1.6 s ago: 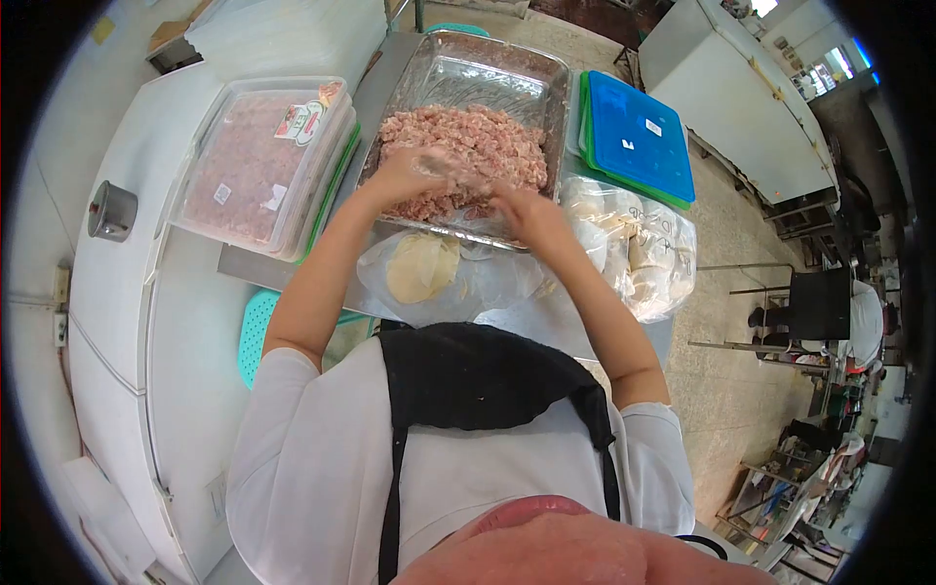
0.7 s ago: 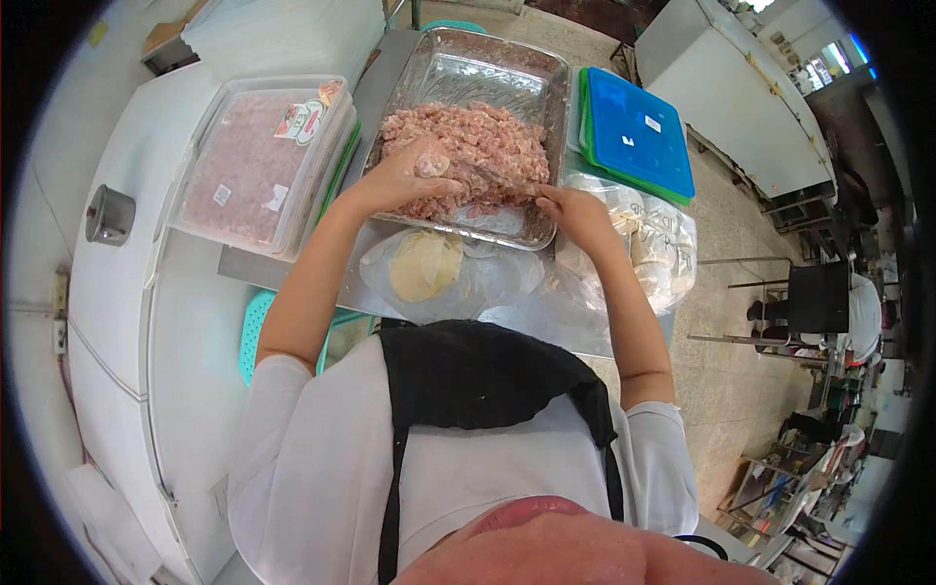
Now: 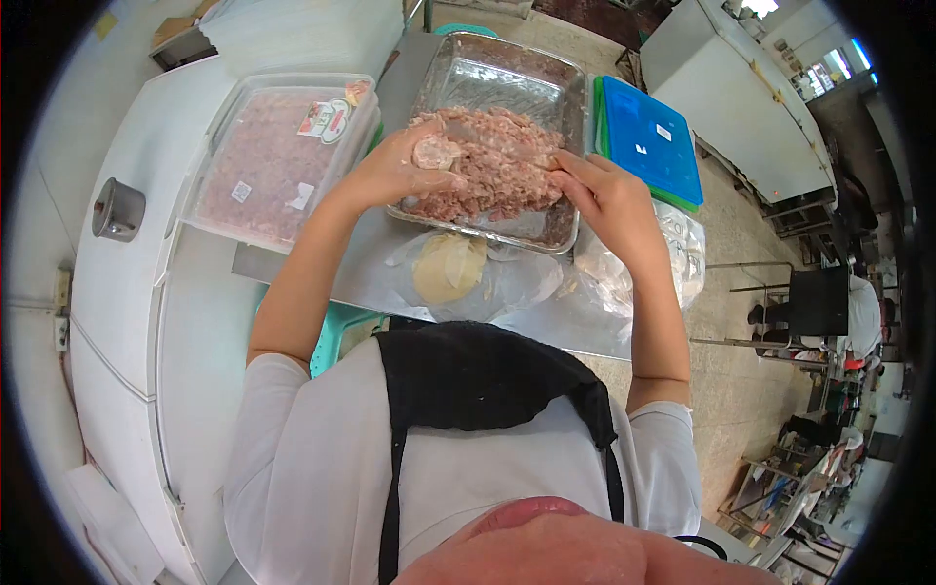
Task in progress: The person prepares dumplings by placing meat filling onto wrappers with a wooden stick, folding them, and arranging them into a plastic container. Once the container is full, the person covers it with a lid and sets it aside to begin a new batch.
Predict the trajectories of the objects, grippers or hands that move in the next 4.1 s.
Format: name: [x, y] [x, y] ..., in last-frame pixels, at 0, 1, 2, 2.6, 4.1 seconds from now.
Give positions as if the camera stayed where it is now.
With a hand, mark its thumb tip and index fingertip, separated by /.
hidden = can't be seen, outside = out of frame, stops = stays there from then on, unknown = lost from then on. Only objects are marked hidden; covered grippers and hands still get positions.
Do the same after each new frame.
wooden stick: [519, 152] [478, 196] [459, 179] [440, 212] [478, 191]
meat dumpling: [434, 152] [342, 95] stops
left hand: [458, 172]/[455, 136] [345, 91]/[335, 41] [447, 265]/[448, 253] [440, 277]/[442, 255] [371, 143]/[425, 137]
right hand: [555, 178]/[550, 161] [524, 215]/[529, 208] [490, 185]/[495, 184] [472, 213]/[477, 216] [504, 204]/[505, 196]

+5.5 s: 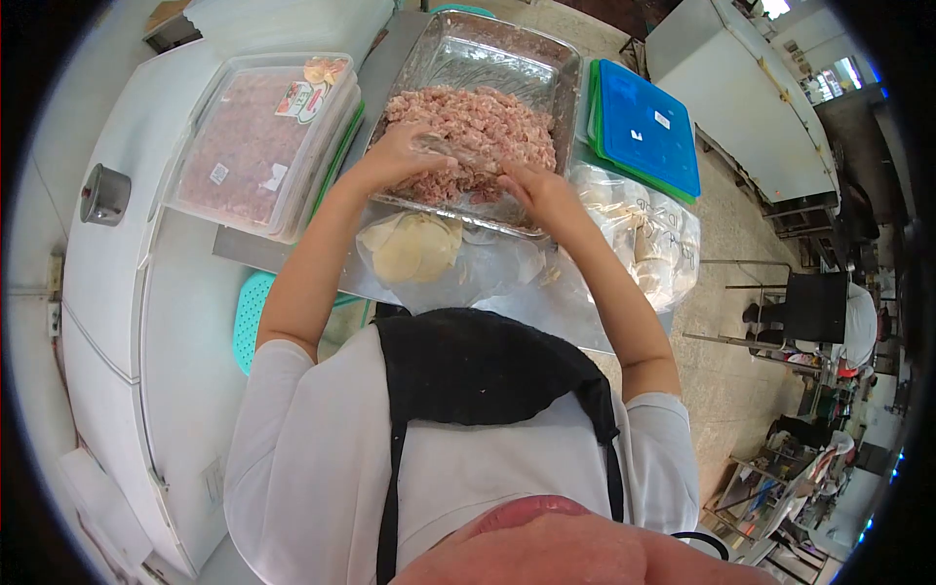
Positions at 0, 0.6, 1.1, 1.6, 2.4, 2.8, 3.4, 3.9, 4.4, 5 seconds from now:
wooden stick: [465, 156] [463, 147] [418, 129] [462, 167] [441, 173] [427, 181] [407, 192] [441, 128] [417, 146] [481, 99]
meat dumpling: [427, 145] [416, 139] [327, 96] [287, 71] [297, 69] stops
meat dumpling: hidden hidden hidden hidden hidden hidden [384, 237] [405, 117] [391, 132] [413, 129]
left hand: [446, 155]/[440, 126] [432, 163]/[433, 124] [343, 116]/[344, 89] [291, 74]/[286, 37] [384, 240]/[388, 227] [401, 257]/[400, 245] [384, 221]/[393, 216] [357, 90]/[417, 91] [344, 90]/[391, 90] [430, 148]/[432, 98]
right hand: [514, 173]/[512, 157] [511, 176]/[514, 158] [466, 155]/[470, 138] [497, 191]/[498, 179] [467, 182]/[473, 182] [463, 192]/[468, 189] [427, 199]/[439, 204] [461, 162]/[460, 154] [483, 171]/[479, 151] [543, 136]/[538, 113]

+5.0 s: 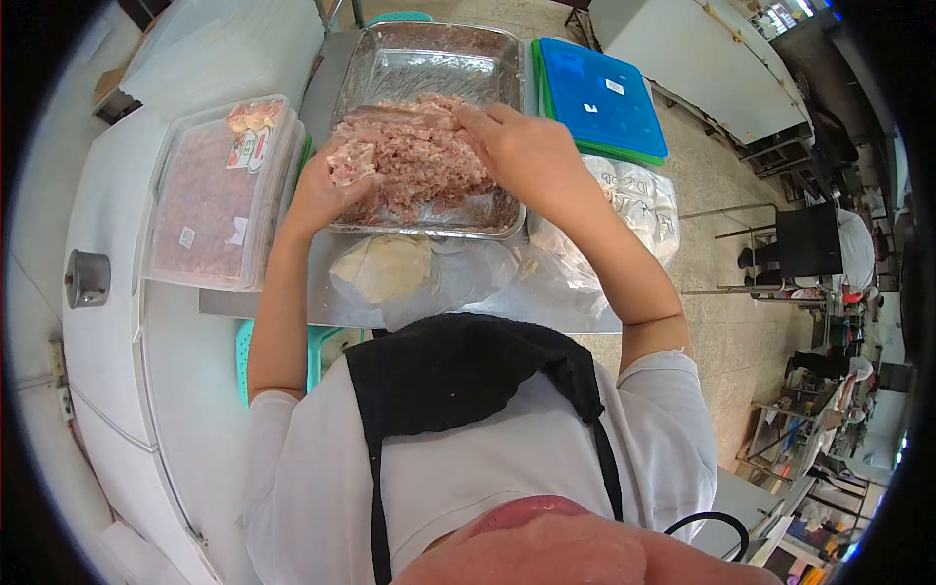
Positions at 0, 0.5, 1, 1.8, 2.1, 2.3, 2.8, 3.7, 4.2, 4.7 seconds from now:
wooden stick: [409, 116] [383, 161] [391, 181] [398, 167] [448, 147] [374, 167] [435, 165] [405, 207] [414, 227] [447, 209]
meat dumpling: [351, 161] [358, 162] [356, 170] [372, 159] [344, 157] [333, 161] [200, 139] [221, 124] stops
left hand: [374, 174]/[365, 123] [381, 165]/[375, 155] [382, 183]/[379, 151] [393, 176]/[388, 150] [368, 169]/[363, 133] [358, 175]/[354, 144] [208, 141]/[196, 118] [288, 195]/[293, 160] [380, 281]/[377, 272] [323, 240]/[337, 236]
right hand: [480, 138]/[470, 116] [445, 169]/[441, 153] [451, 194]/[449, 179] [456, 187]/[455, 168] [491, 174]/[489, 162] [439, 186]/[433, 170] [471, 198]/[472, 184] [435, 212]/[444, 213] [446, 215]/[451, 212] [470, 205]/[476, 205]

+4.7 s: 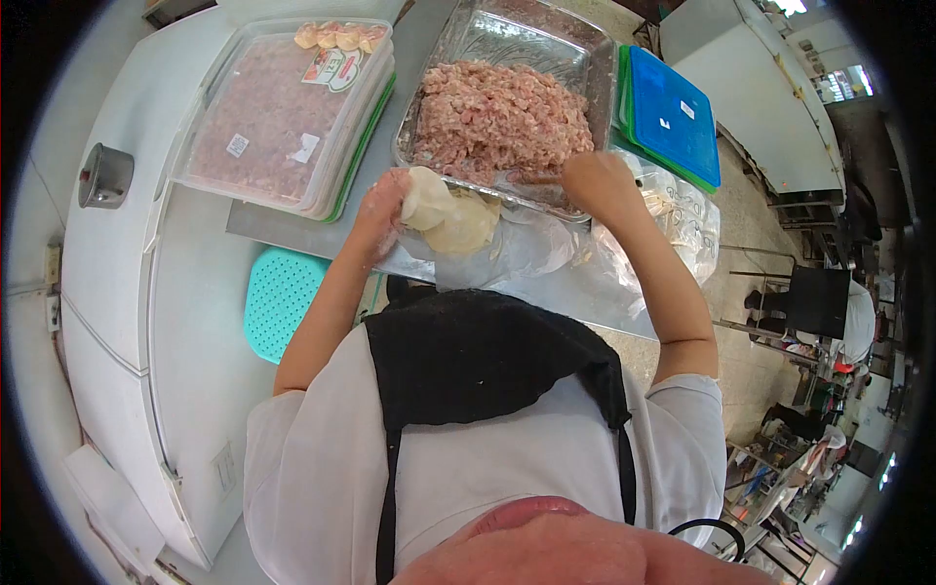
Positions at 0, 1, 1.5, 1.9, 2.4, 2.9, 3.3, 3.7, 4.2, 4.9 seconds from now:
wooden stick: [535, 180] [505, 127] [505, 126] [576, 143] [553, 125] [564, 123] [508, 112] [445, 98] [490, 143] [512, 149]
meat dumpling: [424, 197] [470, 98] [476, 103] [515, 103] [492, 113] [491, 103] [466, 93] [388, 74] [271, 37] [282, 35]
left hand: [407, 177]/[420, 178] [408, 59]/[462, 63] [436, 56]/[481, 65] [534, 115]/[533, 68] [512, 141]/[497, 119] [521, 134]/[515, 80] [496, 121]/[487, 83] [410, 98]/[409, 63] [279, 47]/[266, 15] [313, 54]/[325, 7]
right hand: [560, 182]/[564, 183] [524, 150]/[521, 141] [558, 161]/[556, 136] [598, 157]/[583, 162] [581, 149]/[572, 128] [601, 156]/[595, 140] [579, 146]/[574, 122] [505, 131]/[499, 112] [509, 160]/[509, 152] [546, 159]/[557, 164]

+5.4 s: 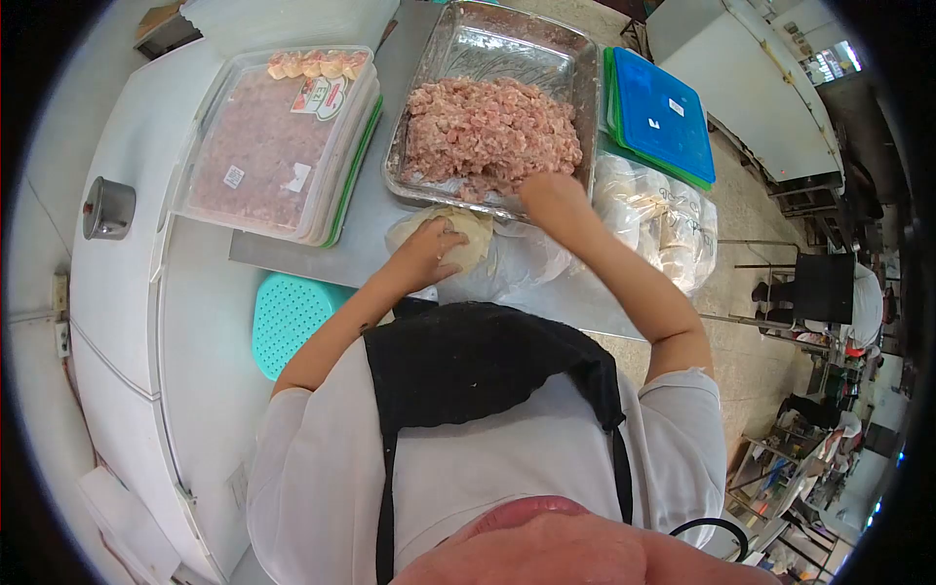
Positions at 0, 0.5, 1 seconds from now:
wooden stick: [505, 187] [503, 198] [535, 203]
round dumpling wrapper: hidden [439, 233] [373, 177]
left hand: [452, 258]/[457, 243] [427, 221]/[427, 219] [356, 164]/[368, 156]
right hand: [533, 191]/[537, 195] [538, 197]/[542, 199] [558, 207]/[573, 211]

